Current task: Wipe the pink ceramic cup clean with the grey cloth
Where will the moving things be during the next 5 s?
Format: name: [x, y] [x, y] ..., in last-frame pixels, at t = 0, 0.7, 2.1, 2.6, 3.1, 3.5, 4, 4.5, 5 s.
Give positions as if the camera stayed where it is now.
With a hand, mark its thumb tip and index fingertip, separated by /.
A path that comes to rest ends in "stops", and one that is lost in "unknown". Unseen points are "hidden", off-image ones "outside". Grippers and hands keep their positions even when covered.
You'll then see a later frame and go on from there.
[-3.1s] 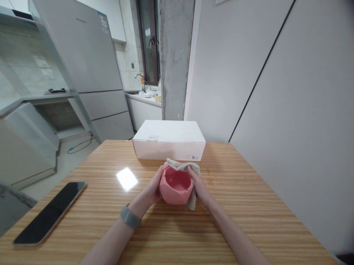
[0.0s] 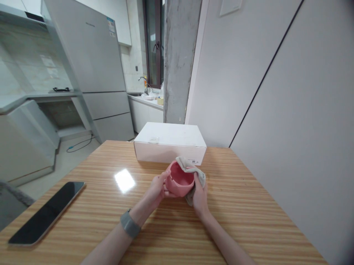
pink ceramic cup: [180, 179] [180, 183] [181, 179] [175, 177] [181, 179] [174, 173] [165, 177] [175, 176] [177, 174]
grey cloth: [194, 174] [196, 172] [199, 174] [192, 173] [197, 169] [188, 170] [174, 177] [185, 171] hidden
left hand: [171, 171]/[176, 176] [170, 172]/[177, 176] [183, 190]/[174, 164] [178, 178]/[169, 162] [183, 188]/[170, 161] [175, 172]/[165, 163] [166, 167]/[180, 169] [175, 174]/[184, 168] [185, 186]/[168, 161]
right hand: [194, 172]/[190, 169] [195, 169]/[190, 168] [201, 172]/[195, 167] [191, 176]/[189, 169] [198, 171]/[191, 165] [189, 181]/[190, 166] [177, 192]/[174, 174] [184, 182]/[183, 166] unknown

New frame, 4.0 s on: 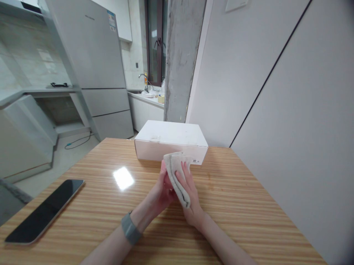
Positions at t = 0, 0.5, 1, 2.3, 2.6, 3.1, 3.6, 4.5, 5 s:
pink ceramic cup: [168, 177] [177, 176] [179, 174] [180, 174] [174, 171] [194, 179] [228, 178] [231, 179] [231, 179]
grey cloth: [177, 177] [188, 171] hidden [196, 188] [232, 209] [254, 232] [260, 238] stops
left hand: [168, 167]/[182, 169] [177, 173]/[186, 168] [188, 186]/[170, 160] [184, 189]/[171, 157] [181, 184]/[165, 158] [203, 194]/[184, 163] [240, 194]/[223, 163] [199, 198]/[202, 187] [167, 216]/[168, 223]
right hand: [179, 192]/[176, 174] [186, 182]/[186, 166] unknown

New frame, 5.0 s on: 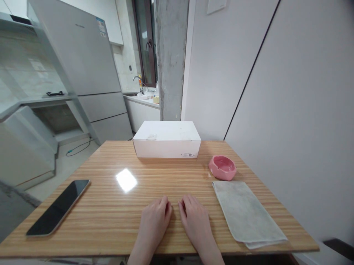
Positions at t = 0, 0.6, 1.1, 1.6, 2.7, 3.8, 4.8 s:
pink ceramic cup: [222, 168] [222, 168] [222, 168] [222, 168] [222, 168] [183, 163] [135, 163]
left hand: [166, 204]/[168, 210] [166, 204]/[167, 211] [167, 204]/[167, 212] [167, 204]/[167, 212] [172, 200]/[174, 207] [189, 171]/[179, 154] [143, 166]/[125, 154]
right hand: [179, 202]/[180, 209] [181, 206]/[181, 215] [181, 205]/[180, 214] [180, 204]/[179, 213] [181, 207]/[177, 213] [182, 206]/[180, 214] [247, 199]/[251, 200]

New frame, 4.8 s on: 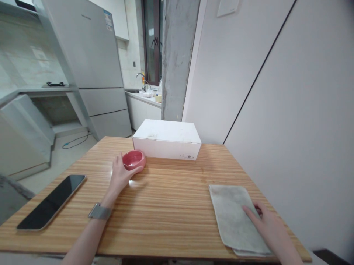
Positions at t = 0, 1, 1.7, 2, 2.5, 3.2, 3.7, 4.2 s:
grey cloth: [237, 218] [112, 215] [109, 209] stops
left hand: [141, 165]/[124, 152] [109, 197]/[109, 191] [141, 197]/[141, 194] [168, 206]/[167, 214] stops
right hand: [244, 205]/[247, 206] [205, 206]/[202, 201] [189, 206]/[189, 209] [179, 206]/[179, 217] [178, 207]/[179, 218] stops

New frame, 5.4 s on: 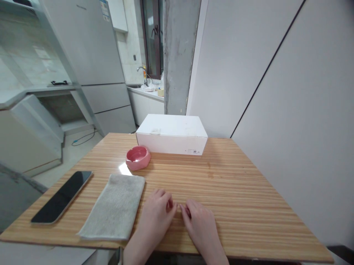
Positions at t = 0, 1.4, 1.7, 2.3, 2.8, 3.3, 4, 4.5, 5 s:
pink ceramic cup: [138, 158] [178, 160] [177, 161] [177, 161] [177, 161] [178, 160] [186, 167] [180, 173] [174, 176]
grey cloth: [116, 206] [116, 206] [116, 206] [136, 210] [189, 211] [204, 195] [202, 156] [186, 158] [183, 165]
left hand: [172, 197]/[169, 202] [185, 170]/[172, 149] [160, 184]/[156, 175] [150, 211]/[154, 194] [209, 246]/[214, 232] [184, 170]/[173, 150] [181, 162]/[179, 151] [174, 157]/[185, 158] [171, 158]/[181, 160]
right hand: [182, 204]/[185, 214] [185, 203]/[188, 213] [186, 205]/[188, 214] [184, 202]/[174, 203] [195, 193]/[187, 193] [211, 183]/[206, 179] [197, 158]/[194, 154] [191, 174]/[182, 161] [185, 183]/[173, 165]

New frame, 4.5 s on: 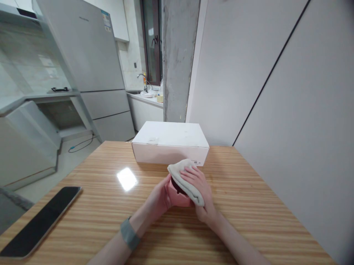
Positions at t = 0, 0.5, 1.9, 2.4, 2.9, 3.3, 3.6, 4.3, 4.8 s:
pink ceramic cup: [179, 192] [173, 194] [171, 183] [167, 192] [173, 184] [168, 196] [176, 184] [179, 184] [172, 195]
grey cloth: [185, 181] [182, 188] [182, 180] [180, 193] [186, 186] [180, 194] [189, 184] [191, 183] [185, 193]
left hand: [172, 173]/[185, 172] [169, 174]/[181, 175] [169, 170]/[177, 169] [170, 170]/[180, 175] [170, 173]/[181, 172] [172, 173]/[179, 176] [175, 177]/[179, 172] [176, 176]/[181, 172] [174, 173]/[182, 177]
right hand: [192, 196]/[182, 179] [186, 206]/[172, 184] [179, 193]/[168, 182] [176, 213]/[165, 191] [180, 202]/[172, 188] [175, 209]/[167, 197] [186, 191]/[177, 187] [188, 191]/[179, 188] [180, 208]/[171, 196]

